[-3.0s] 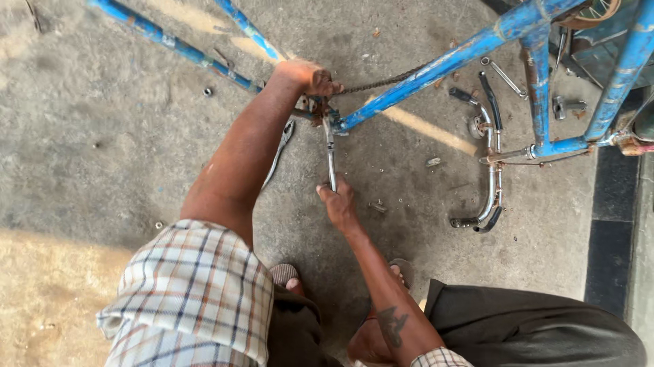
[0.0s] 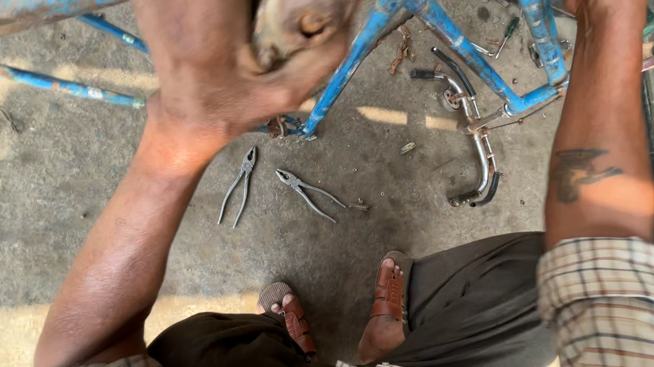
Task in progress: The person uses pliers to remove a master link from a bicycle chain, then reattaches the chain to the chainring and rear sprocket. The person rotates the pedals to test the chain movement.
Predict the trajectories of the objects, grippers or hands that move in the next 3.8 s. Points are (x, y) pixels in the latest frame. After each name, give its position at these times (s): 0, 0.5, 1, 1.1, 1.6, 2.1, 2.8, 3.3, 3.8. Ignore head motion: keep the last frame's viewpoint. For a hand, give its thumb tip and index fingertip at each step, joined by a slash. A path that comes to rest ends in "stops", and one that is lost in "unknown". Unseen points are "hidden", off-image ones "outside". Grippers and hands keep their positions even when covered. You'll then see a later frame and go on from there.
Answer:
bicycle chain: hidden (396, 37) (367, 51) (413, 11) (427, 20) (465, 4) (367, 64) (327, 37) (368, 16)
blue bicycle frame with crank: (378, 31) outside stops
left hand: (311, 50)/(280, 1) (310, 118)/(310, 105) (402, 66)/(397, 47) (400, 65)/(394, 58) (383, 64)/(381, 70) (397, 110)/(404, 80) (294, 148)/(296, 132) (290, 61)/(276, 27) (327, 77)/(317, 69)

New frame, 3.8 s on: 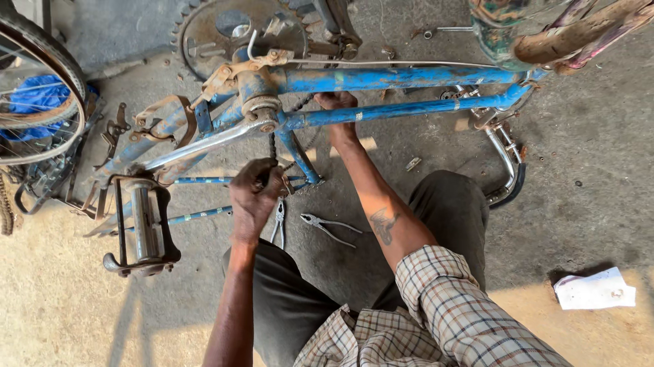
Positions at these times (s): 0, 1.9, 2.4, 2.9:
bicycle chain: (286, 127) (246, 152) (235, 165) (233, 158)
right hand: (313, 83)/(311, 79) outside outside outside

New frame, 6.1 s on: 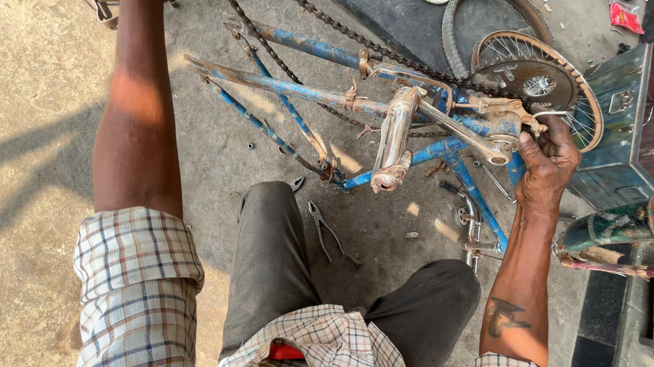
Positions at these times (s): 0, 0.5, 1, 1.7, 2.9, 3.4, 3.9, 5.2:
bicycle chain: hidden (315, 45) (337, 87) (345, 158) (381, 58) (349, 38) hidden (310, 112)
right hand: (518, 137)/(539, 110) (515, 136)/(532, 111) (517, 141)/(536, 114) (515, 141)/(521, 137) (502, 136)/(521, 113) (506, 138)/(530, 105) (510, 138)/(532, 106) (511, 142)/(533, 110)

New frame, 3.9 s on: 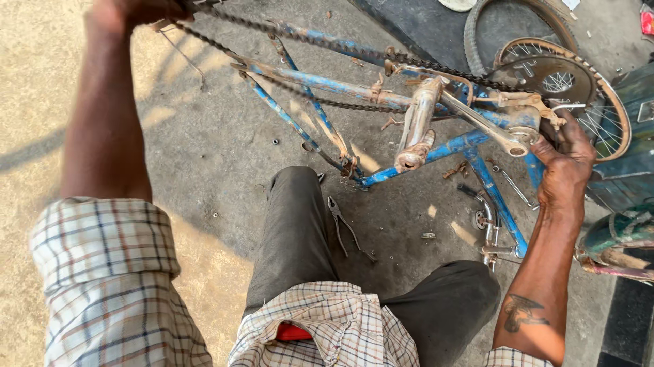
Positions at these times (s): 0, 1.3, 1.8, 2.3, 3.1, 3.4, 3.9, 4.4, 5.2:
steel pliers: (341, 223) (341, 223) (341, 223) (341, 223) (333, 224) (304, 201) (329, 208) (292, 194) (349, 206)
bicycle chain: hidden (336, 110) (315, 109) (324, 151) (293, 127) (283, 124) (280, 119) (283, 119) (288, 119)
blue bicycle frame with crank: (460, 138) (465, 142) (465, 145) (401, 179) stops
right hand: (532, 138)/(555, 107) (532, 141)/(556, 110) (531, 142)/(544, 131) (474, 204)/(484, 196) (322, 228)/(328, 223) (303, 218)/(312, 206) (315, 213)/(318, 212) (296, 212)/(298, 209) (337, 223)/(348, 213)

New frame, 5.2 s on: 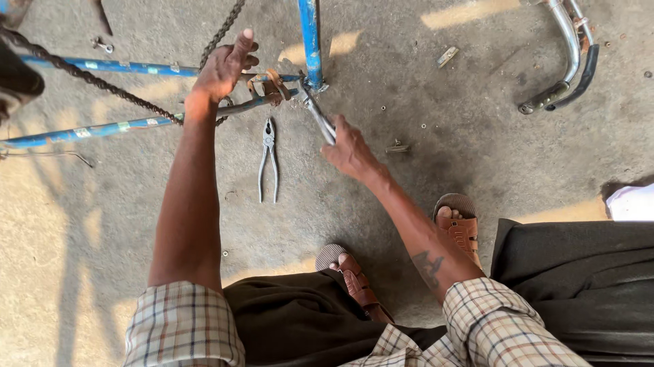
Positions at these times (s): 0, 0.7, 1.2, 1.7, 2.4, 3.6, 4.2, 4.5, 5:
steel pliers: (320, 117) (302, 87) (309, 96) (304, 91) (303, 92) (328, 157) stops
bicycle chain: (153, 107) (123, 115) (139, 121) (165, 117) (216, 66) (243, 15) stops
blue bicycle frame with crank: (309, 36) (309, 36) (309, 36) (309, 36) (309, 36) (309, 36) (309, 36) (309, 36) outside
left hand: (247, 28)/(256, 47) (216, 16)/(239, 29) (282, 29)/(266, 66) (292, 47)/(276, 72) (285, 63)/(276, 74) (288, 104)/(281, 72) (289, 103)/(277, 82) (306, 97)/(307, 69) outside
right hand: (327, 147)/(329, 124) (325, 114)/(314, 85) (351, 122)/(334, 101) (346, 117)/(337, 100) (337, 120)/(331, 103) (302, 121)/(302, 116) (306, 112)/(306, 106) (333, 31)/(328, 22) outside

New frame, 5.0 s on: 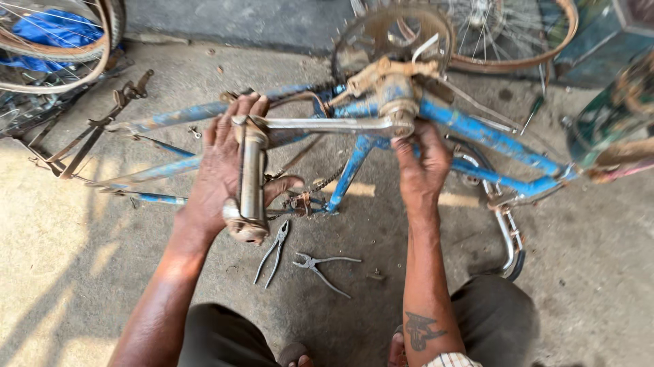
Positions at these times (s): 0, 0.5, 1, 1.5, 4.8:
bicycle chain: (322, 183) (267, 97) (243, 130) (198, 108) (278, 5)
blue bicycle frame with crank: (368, 135) (372, 136) (378, 124) (378, 125) (365, 138)
left hand: (300, 187)/(259, 102) (262, 161)/(270, 69) (233, 158)/(227, 133) (211, 42)/(189, 50) unknown
right hand: (394, 137)/(400, 123) (372, 141)/(385, 120) (375, 136)/(386, 118) (375, 130)/(385, 115) outside

